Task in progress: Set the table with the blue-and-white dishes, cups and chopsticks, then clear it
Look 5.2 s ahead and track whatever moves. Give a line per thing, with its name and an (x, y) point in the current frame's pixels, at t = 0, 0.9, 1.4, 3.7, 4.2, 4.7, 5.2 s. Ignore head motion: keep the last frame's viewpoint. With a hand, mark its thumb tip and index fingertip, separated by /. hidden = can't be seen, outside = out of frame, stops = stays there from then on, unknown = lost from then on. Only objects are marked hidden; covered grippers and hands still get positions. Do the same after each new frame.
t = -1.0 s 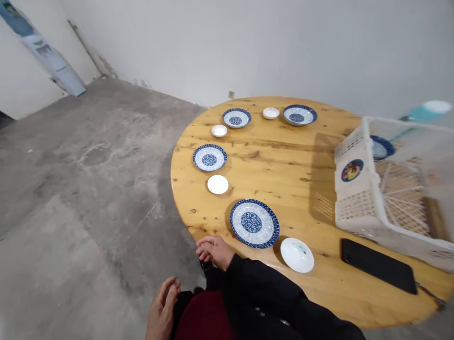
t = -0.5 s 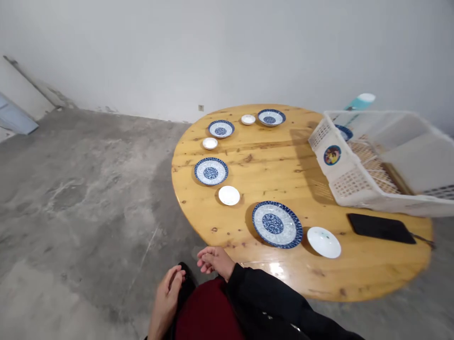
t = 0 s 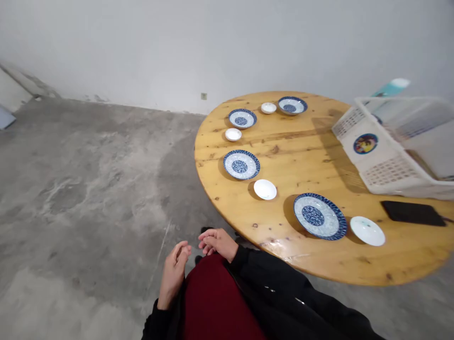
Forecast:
blue-and-white patterned plate: (292, 105) (292, 105) (292, 105) (299, 100) (265, 98) (241, 114) (241, 119)
left hand: (191, 246)/(193, 245) (170, 152)/(171, 161) (162, 125)/(166, 133) (289, 90)/(286, 94) (263, 80)/(259, 83) (247, 96)/(245, 93) (248, 101)/(245, 97)
right hand: (200, 242)/(200, 241) (178, 154)/(178, 155) (168, 132)/(169, 135) (221, 110)/(217, 118) (247, 97)/(243, 106) (236, 113)/(230, 113) (235, 119)/(228, 119)

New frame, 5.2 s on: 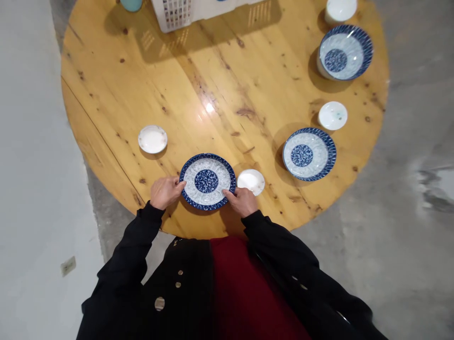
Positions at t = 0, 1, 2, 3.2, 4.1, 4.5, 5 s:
blue-and-white patterned plate: (207, 181) (225, 182) outside (379, 147) (376, 133) (393, 124) (415, 135)
left hand: (183, 182)/(176, 192) (188, 173)/(182, 178) (335, 257)/(322, 253) (305, 160)/(298, 164) (295, 159)/(278, 158) (296, 156)/(278, 159) (314, 153)/(289, 155)
right hand: (224, 190)/(231, 202) (218, 193)/(219, 196) (384, 274)/(374, 277) (351, 149)/(351, 154) (330, 144)/(320, 128) (325, 143)/(313, 139) (326, 145)/(318, 142)

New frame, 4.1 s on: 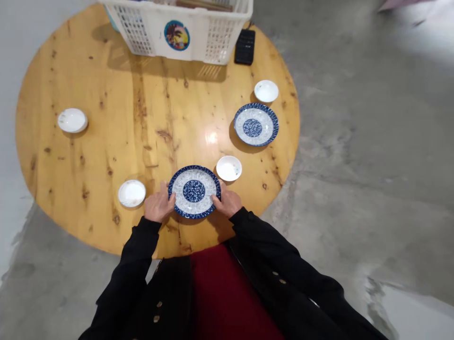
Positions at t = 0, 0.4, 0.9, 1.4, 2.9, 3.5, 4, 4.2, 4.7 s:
blue-and-white patterned plate: (194, 191) (191, 190) (187, 198) (190, 222) (348, 178) (306, 130) (267, 118) (259, 122) (255, 128)
left hand: (173, 193)/(167, 187) (174, 191)/(166, 188) (173, 191)/(173, 188) (177, 217)/(176, 207) (339, 164)/(326, 167) (292, 134)/(284, 135) (258, 127)/(255, 129) (250, 131)/(247, 134) (243, 141)/(233, 143)
right hand: (212, 195)/(218, 180) (208, 192)/(209, 186) (204, 193)/(205, 189) (210, 217)/(207, 206) (363, 176)/(347, 176) (325, 119)/(313, 123) (274, 105)/(270, 107) (266, 108)/(262, 111) (264, 111)/(252, 107)

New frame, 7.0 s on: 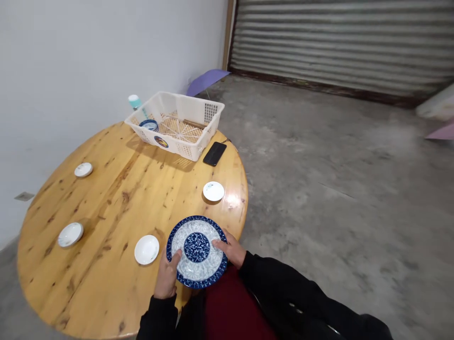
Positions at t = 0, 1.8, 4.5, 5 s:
blue-and-white patterned plate: (196, 249) (261, 114) (190, 138) (189, 144)
left hand: (181, 248)/(177, 238) (243, 116)/(242, 128) (183, 135)/(183, 142) (204, 143)/(198, 154)
right hand: (212, 241)/(210, 234) (265, 117)/(259, 121) (193, 141)/(191, 143) (192, 139)/(191, 141)

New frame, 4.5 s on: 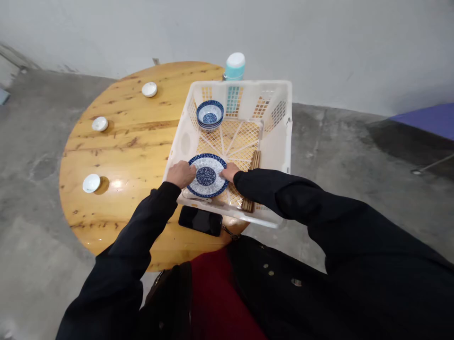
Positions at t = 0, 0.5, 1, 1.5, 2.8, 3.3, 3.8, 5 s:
left hand: (191, 168)/(187, 170) (141, 216)/(135, 209) (142, 264)/(146, 257) (112, 329)/(123, 315) (21, 314)/(38, 308) outside/(9, 246) (8, 203)/(24, 202) (44, 135)/(56, 139)
right hand: (221, 175)/(222, 172) (220, 175)/(222, 172) (232, 163)/(233, 159) (145, 316)/(158, 300) (30, 288)/(26, 287) (12, 254)/(11, 251) (26, 198)/(24, 197) (47, 145)/(49, 143)

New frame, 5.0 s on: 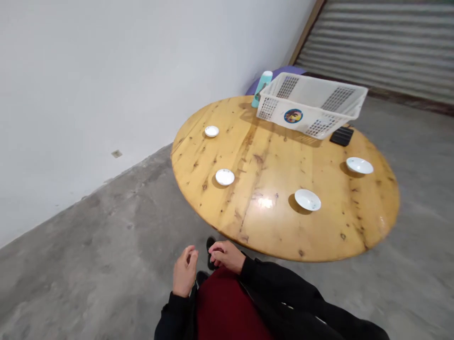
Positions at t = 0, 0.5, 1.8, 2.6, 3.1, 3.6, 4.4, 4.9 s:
small white dish: (211, 131) (211, 131) (216, 132) (227, 172) (227, 172) (226, 178) (235, 217) (261, 259)
left hand: (195, 251)/(196, 248) (193, 195)/(194, 199) (210, 133)/(211, 134) (222, 164)/(223, 165) unknown
right hand: (212, 257)/(209, 255) (212, 209)/(210, 211) (219, 186)/(219, 197) (231, 175)/(237, 177) (232, 175)/(236, 178) unknown

